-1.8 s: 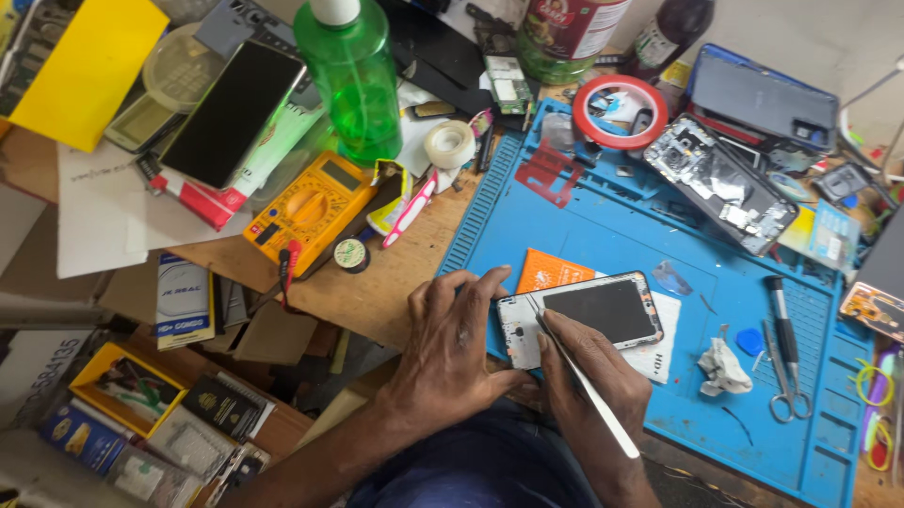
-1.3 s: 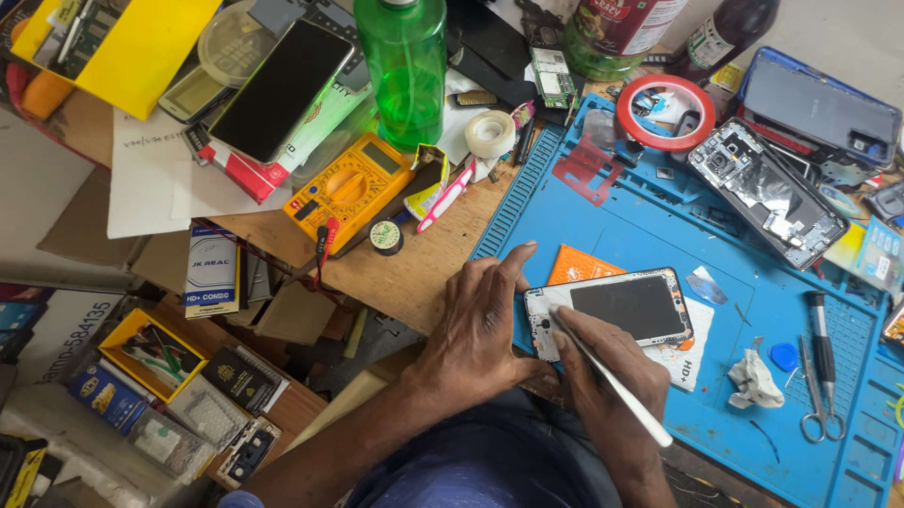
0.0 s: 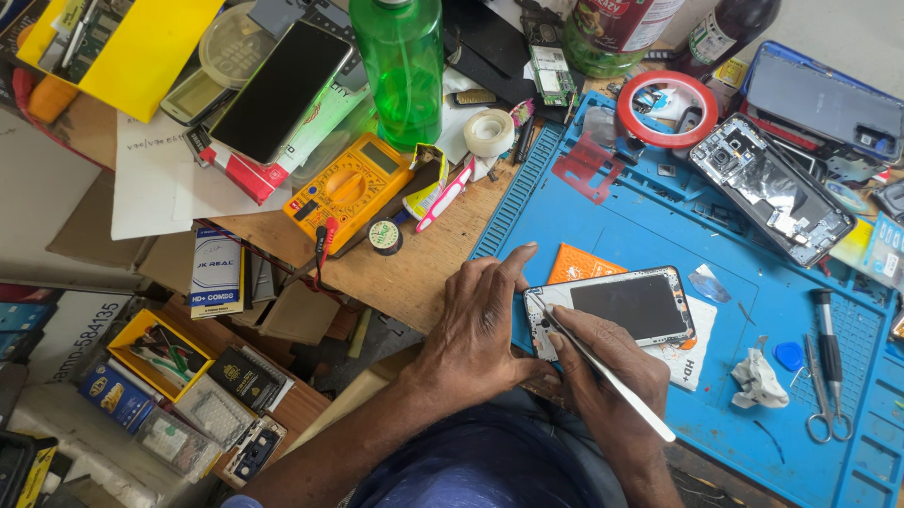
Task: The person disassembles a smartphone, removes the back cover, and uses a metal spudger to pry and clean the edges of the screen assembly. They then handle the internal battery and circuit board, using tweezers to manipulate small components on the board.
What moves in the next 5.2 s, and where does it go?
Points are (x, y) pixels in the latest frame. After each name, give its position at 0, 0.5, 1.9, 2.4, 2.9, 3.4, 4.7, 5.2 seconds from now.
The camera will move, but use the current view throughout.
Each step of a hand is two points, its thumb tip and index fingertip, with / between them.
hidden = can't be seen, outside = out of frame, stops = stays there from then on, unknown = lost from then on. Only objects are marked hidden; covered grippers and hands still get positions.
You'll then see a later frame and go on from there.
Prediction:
opened smartphone chassis: (609, 312) (609, 311) (600, 317) (603, 318) (609, 317) (642, 327) (648, 339) (649, 346)
long flat metal spudger: (610, 377) (614, 371) (729, 313) (784, 316) outside outside stops
crumpled white cloth: (757, 381) (757, 381) (757, 381) (757, 381) (757, 381) (789, 363) (736, 307) (712, 319)
left hand: (556, 384)/(527, 247) (555, 377)/(527, 249) (544, 374)/(537, 283) (546, 377)/(533, 285) (540, 366)/(536, 280) (543, 368)/(532, 240) (566, 374)/(582, 273) (571, 374)/(576, 281)
right hand: (555, 341)/(561, 311) (561, 331)/(571, 303) (643, 303)/(655, 281) (692, 293)/(701, 273) (847, 382)/(856, 417) (782, 382)/(786, 353) (755, 317)/(741, 300) (708, 325)/(726, 341)

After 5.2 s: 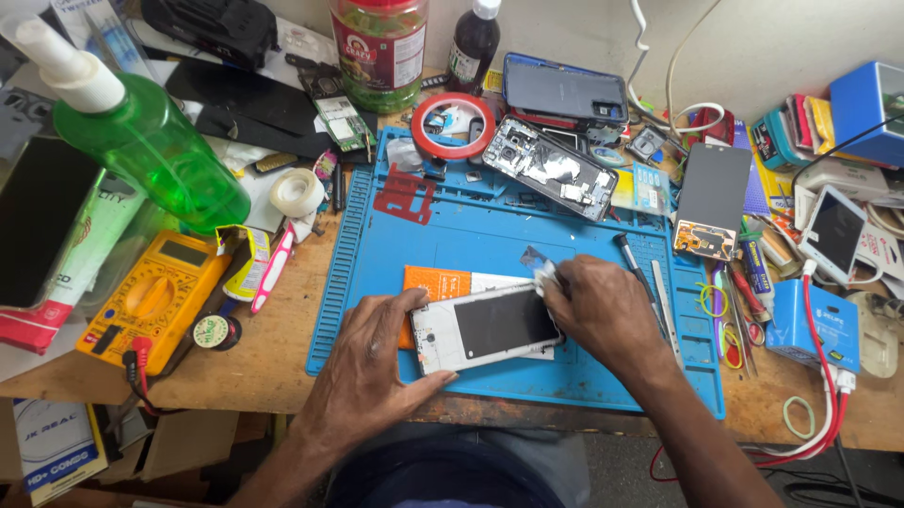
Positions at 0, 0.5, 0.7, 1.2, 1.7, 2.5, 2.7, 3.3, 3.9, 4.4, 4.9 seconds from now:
opened smartphone chassis: (487, 327) (488, 326) (488, 326) (489, 327) (491, 318) (499, 311) stops
long flat metal spudger: (665, 309) (665, 309) (665, 309) (665, 309) (665, 309) (649, 420) (714, 415) (697, 419) (675, 377) (603, 361) (595, 353)
crumpled white cloth: (547, 279) (551, 261) (543, 270) (546, 288) (620, 261) stops
left hand: (447, 377)/(419, 291) (448, 379)/(423, 293) (448, 378)/(423, 293) (448, 377)/(422, 295) (447, 380)/(435, 286) (563, 455)/(566, 434) (540, 428)/(527, 417) (527, 401)/(544, 332) (493, 371)/(518, 292) (488, 358)/(505, 309) (487, 357)/(503, 308)
right hand: (550, 284)/(569, 292) (567, 265)/(570, 263) (557, 272)/(562, 270) (550, 299)/(569, 306) (665, 326)/(669, 307) (589, 453)/(603, 410) (692, 424)/(723, 417) (651, 413)/(670, 402) (618, 351)/(625, 324) (557, 326)/(567, 306) (551, 326)/(560, 304)

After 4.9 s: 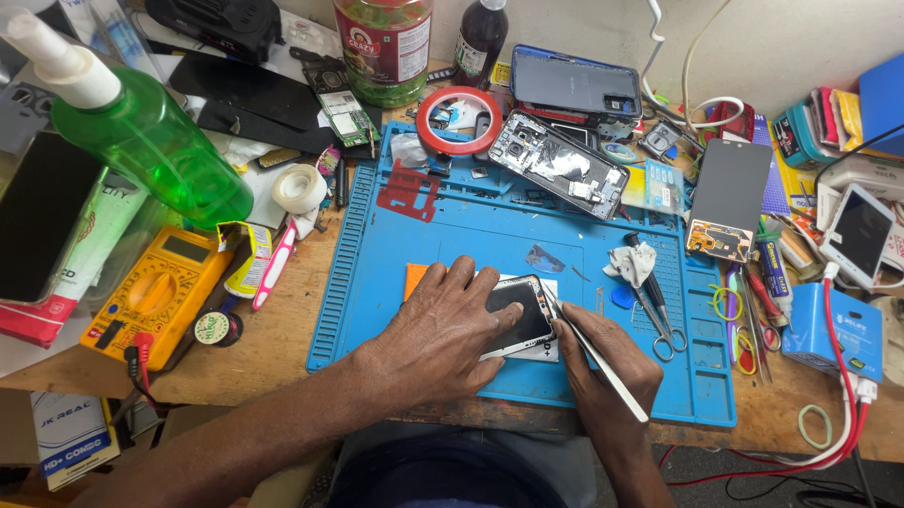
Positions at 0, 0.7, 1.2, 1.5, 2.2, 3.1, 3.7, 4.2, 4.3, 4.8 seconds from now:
opened smartphone chassis: (508, 315) (507, 314) (506, 312) (506, 312) (505, 313) (502, 314) (503, 312) (493, 315) (484, 320) (458, 320)
long flat metal spudger: (602, 361) (597, 361) (597, 362) (593, 359) (594, 356) (589, 355) (578, 343) (582, 345) (586, 340) (529, 359)
left hand: (492, 361)/(509, 311) (491, 361)/(508, 310) (492, 359)/(508, 308) (490, 359)/(509, 309) (490, 359)/(508, 311) (490, 362)/(509, 311) (493, 364)/(510, 310) (493, 373)/(509, 310) (487, 378)/(497, 304) (444, 378)/(418, 280)
right hand: (558, 330)/(568, 307) (556, 328)/(567, 308) (556, 329)/(565, 307) (554, 327)/(563, 307) (555, 318)/(563, 300) (549, 318)/(560, 298) (542, 312)/(550, 293) (536, 311)/(543, 292) (542, 308)/(549, 290) (490, 320)/(495, 297)

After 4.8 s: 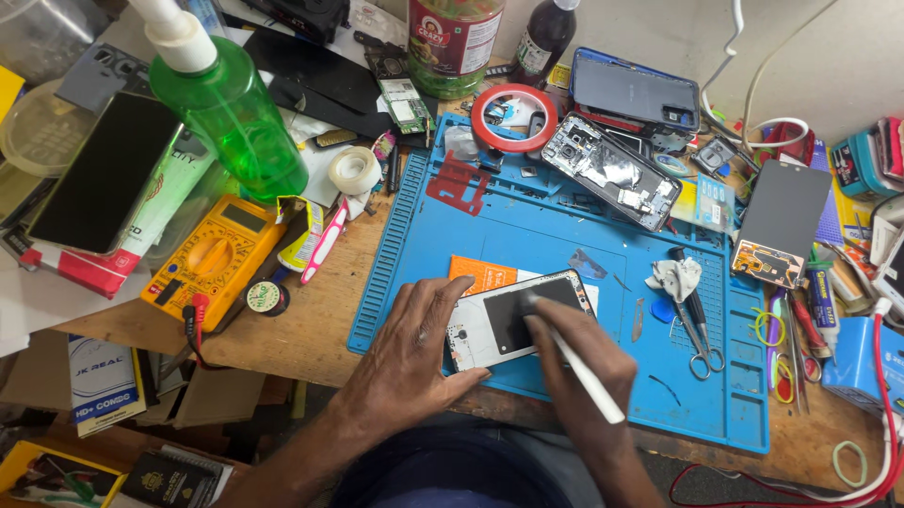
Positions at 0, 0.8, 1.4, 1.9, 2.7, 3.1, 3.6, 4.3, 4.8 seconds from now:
opened smartphone chassis: (514, 319) (525, 312) (523, 313) (522, 313) (521, 310) (525, 311) (530, 309) (536, 315) (543, 319)
long flat metal spudger: (576, 365) (549, 363) (553, 357) (527, 365) (546, 360) (571, 370) (596, 326) (711, 354) (731, 368)
left hand: (483, 375)/(468, 275) (481, 373)/(433, 237) (485, 374)/(430, 235) (481, 376)/(433, 237) (481, 367)/(430, 234) (481, 372)/(443, 239) (473, 375)/(482, 317) (500, 366)/(506, 289) (517, 357)/(517, 282)
right hand: (535, 323)/(543, 300) (499, 328)/(502, 305) (506, 325)/(512, 302) (483, 330)/(485, 307) (491, 340)/(487, 318) (517, 369)/(505, 352) (542, 355)/(527, 341) (678, 360)/(719, 387) (563, 376)/(573, 327)

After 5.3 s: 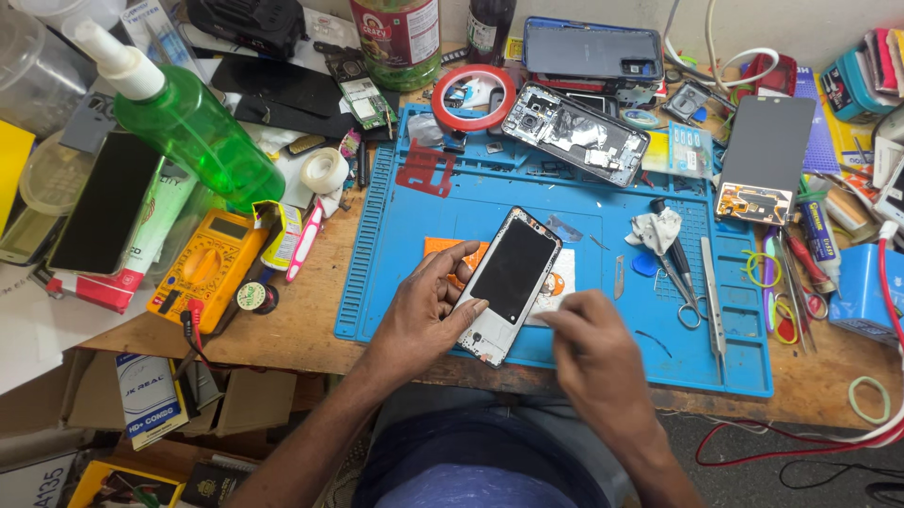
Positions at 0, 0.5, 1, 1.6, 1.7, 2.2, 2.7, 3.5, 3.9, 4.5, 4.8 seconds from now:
opened smartphone chassis: (508, 285) (546, 343) (509, 250) (527, 226) (526, 223) (498, 202) (484, 207) (511, 271) (514, 285) (509, 285) (529, 280)
crumpled white cloth: (654, 229) (654, 229) (662, 238) (528, 258) (525, 216) (530, 247) (521, 225) (714, 268) stops
left hand: (482, 309)/(473, 248) (502, 396)/(476, 274) (455, 198)/(533, 183) (474, 181)/(561, 189) (474, 182)/(563, 191) (439, 159)/(516, 140) (429, 170)/(502, 153) (498, 200)/(524, 196) (510, 206)/(504, 228) (497, 208)/(490, 205) (362, 135)/(364, 109)
right hand: (558, 329)/(549, 304) (575, 412)/(594, 350) (676, 244)/(681, 227) (490, 332)/(502, 260) (473, 339)/(503, 242) (475, 383)/(508, 279) (486, 327)/(522, 240) (752, 218)/(816, 186) (762, 197)/(815, 147) (692, 265)/(702, 236) (826, 266)/(832, 248)

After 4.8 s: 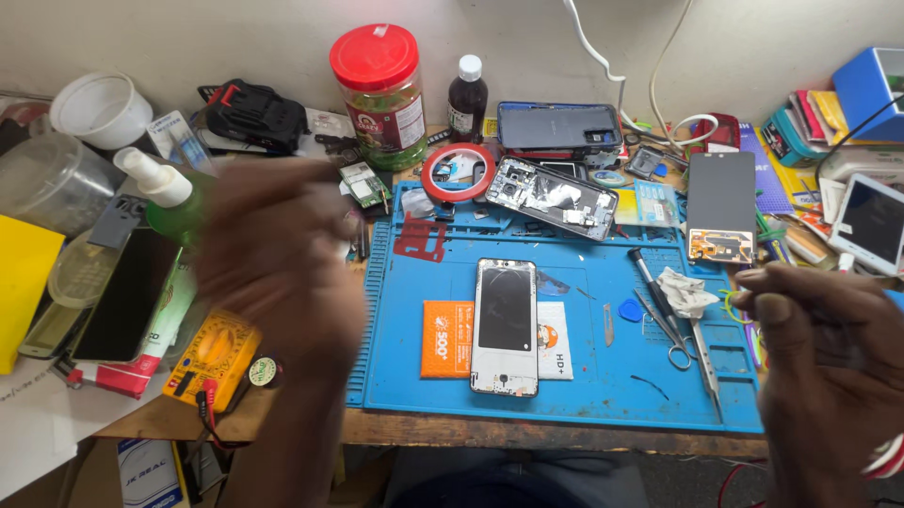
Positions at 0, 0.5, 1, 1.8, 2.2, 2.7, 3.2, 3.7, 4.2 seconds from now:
opened smartphone chassis: (506, 326) (496, 330) (550, 311) (575, 293) (564, 290) (547, 297) (523, 306) (520, 311) (540, 270)
left hand: (358, 217)/(359, 198) (257, 236)/(239, 168) (396, 206)/(383, 87) (552, 290)/(554, 247) (550, 287)/(553, 245) (519, 233)/(527, 240) (518, 236)/(524, 249) (521, 232)/(522, 252) (494, 217)/(540, 227)
right hand: (759, 295)/(759, 279) (450, 401)/(491, 316) (582, 366)/(598, 300) (624, 340)/(580, 306) (614, 335)/(577, 311) (598, 337)/(575, 316) (580, 337)/(553, 325) (577, 340)/(552, 326) (615, 305)/(564, 288)

